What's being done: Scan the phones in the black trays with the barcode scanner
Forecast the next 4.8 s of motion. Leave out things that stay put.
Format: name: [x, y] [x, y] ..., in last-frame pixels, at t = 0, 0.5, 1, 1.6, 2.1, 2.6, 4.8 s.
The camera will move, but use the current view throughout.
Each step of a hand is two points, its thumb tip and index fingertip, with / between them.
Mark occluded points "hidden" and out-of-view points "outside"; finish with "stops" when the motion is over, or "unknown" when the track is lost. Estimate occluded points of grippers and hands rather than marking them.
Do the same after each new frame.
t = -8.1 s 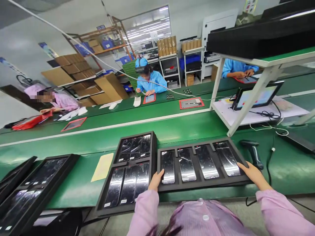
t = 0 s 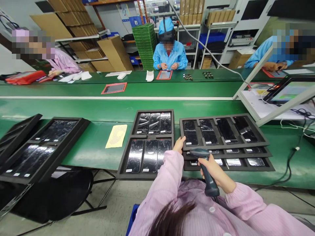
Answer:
barcode scanner: [206, 170] [231, 171] [243, 171] [263, 169] [290, 171] [286, 173] [220, 187]
black four-phone tray: [221, 132] [220, 132] [218, 133] [217, 132] [214, 134] hidden [221, 132]
right hand: [197, 159]/[202, 156] [222, 162]/[223, 156] [235, 160]/[235, 155] [253, 161]/[251, 154] [276, 160]/[275, 156] [274, 163]/[270, 156] [214, 177]/[212, 166]

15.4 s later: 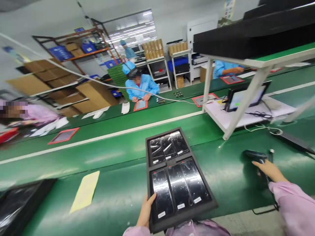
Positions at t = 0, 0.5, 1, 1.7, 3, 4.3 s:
barcode scanner: [260, 164] [197, 164] [192, 167] [177, 174] outside outside
black six-phone tray: [175, 172] [178, 168] [179, 167] [177, 168] stops
left hand: [155, 192]/[155, 190] [157, 192]/[153, 183] stops
right hand: [252, 159]/[253, 162] [189, 161]/[191, 152] [186, 161]/[188, 151] [172, 167]/[174, 160] [169, 235]/[175, 216] outside/[220, 207]

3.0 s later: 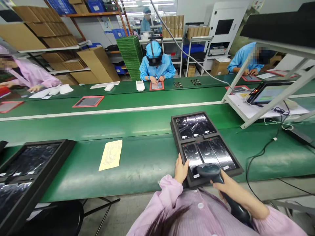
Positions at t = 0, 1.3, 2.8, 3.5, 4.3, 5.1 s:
barcode scanner: [222, 189] [263, 195] [241, 175] [214, 198] [237, 202] [257, 194]
black six-phone tray: [203, 144] [200, 144] [148, 154] [147, 153] [147, 156] [146, 159]
left hand: [187, 161]/[179, 153] [184, 160]/[178, 153] [126, 169]/[129, 156] [147, 160]/[147, 153] [160, 174]/[162, 165] [175, 176]/[175, 176]
right hand: [214, 183]/[211, 174] [252, 187]/[247, 172] [231, 174]/[230, 170] [209, 194]/[209, 181] [227, 196]/[230, 180] [247, 186]/[244, 173]

